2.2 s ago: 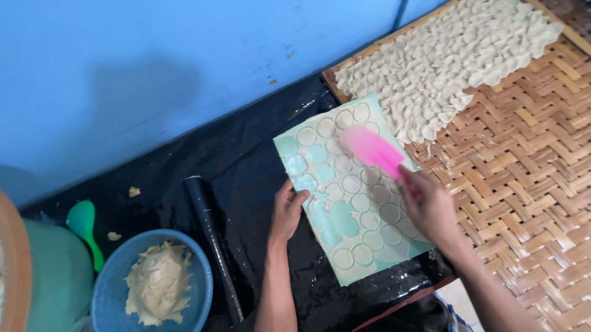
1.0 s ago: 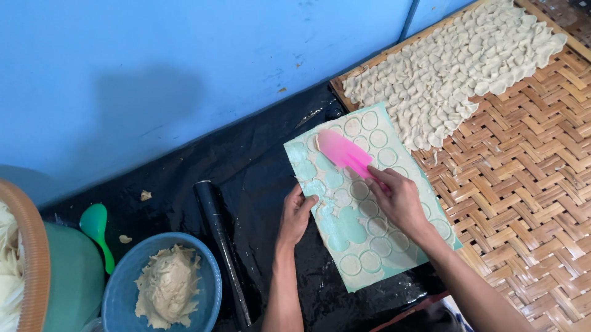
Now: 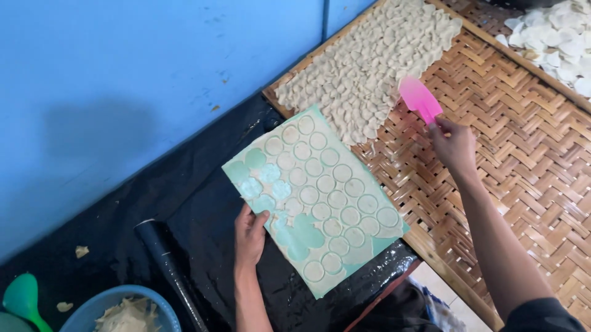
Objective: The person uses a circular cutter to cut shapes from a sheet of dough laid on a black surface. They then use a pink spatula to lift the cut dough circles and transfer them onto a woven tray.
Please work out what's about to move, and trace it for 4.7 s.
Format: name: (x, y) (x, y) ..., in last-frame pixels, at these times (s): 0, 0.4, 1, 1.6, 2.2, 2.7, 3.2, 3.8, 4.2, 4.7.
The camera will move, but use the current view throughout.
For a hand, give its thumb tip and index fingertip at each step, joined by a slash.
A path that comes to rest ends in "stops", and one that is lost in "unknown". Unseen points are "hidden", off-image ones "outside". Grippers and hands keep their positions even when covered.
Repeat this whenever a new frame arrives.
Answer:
pink spatula: (422, 101) (426, 101) (433, 104) (420, 158) (356, 162) (346, 159) (339, 158) (340, 160) (339, 160) (399, 136)
green sheet with cut dough: (316, 200) (317, 200) (315, 200) (322, 201) (336, 209) (332, 209) (331, 210) (339, 212) (334, 205) (337, 204)
dough circle: (405, 85) (410, 85) (415, 69) hidden hidden hidden hidden hidden hidden hidden
dough circle: (274, 146) (274, 146) (274, 146) (274, 146) (274, 146) (274, 146) (274, 146) (274, 146) (313, 146) (382, 112)
left hand: (268, 212)/(265, 191) (267, 211)/(265, 191) (268, 209)/(265, 188) (275, 208)/(275, 190) (291, 214)/(291, 194) (287, 210)/(289, 192) (287, 209)/(290, 189) (293, 209)/(297, 190) (292, 205)/(294, 184) (291, 204)/(293, 182)
right hand: (434, 124)/(438, 117) (438, 123)/(439, 120) (446, 132)/(450, 124) (437, 193)/(440, 182) (382, 196)/(380, 180) (367, 189)/(367, 175) (361, 185)/(360, 171) (361, 186)/(358, 173) (360, 189)/(361, 177) (406, 171)/(408, 163)

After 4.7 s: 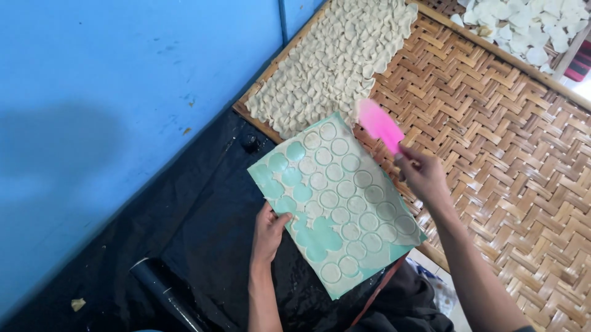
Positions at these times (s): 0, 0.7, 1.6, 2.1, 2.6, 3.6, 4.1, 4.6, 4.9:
pink spatula: (382, 126) (400, 90) (366, 168) (348, 174) (343, 173) (402, 104) (409, 88) (389, 116) (361, 149)
dough circle: (362, 107) (384, 75) (378, 79) stops
dough circle: (307, 165) (307, 165) (307, 165) (307, 165) (307, 165) (389, 87) (392, 72) (388, 69) (388, 69)
left hand: (291, 214)/(289, 191) (286, 210)/(285, 193) (285, 209)/(283, 188) (288, 209)/(286, 187) (288, 209)/(287, 187) (287, 209)/(283, 187) (286, 207)/(284, 185) (288, 203)/(284, 182) (291, 202)/(289, 180)
right hand: (396, 159)/(395, 151) (408, 113)/(408, 108) (387, 200)/(388, 184) (369, 205)/(367, 188) (365, 200)/(363, 186) (412, 135)/(411, 124) (418, 113)/(420, 104) (406, 148)/(405, 136) (380, 179)/(380, 164)

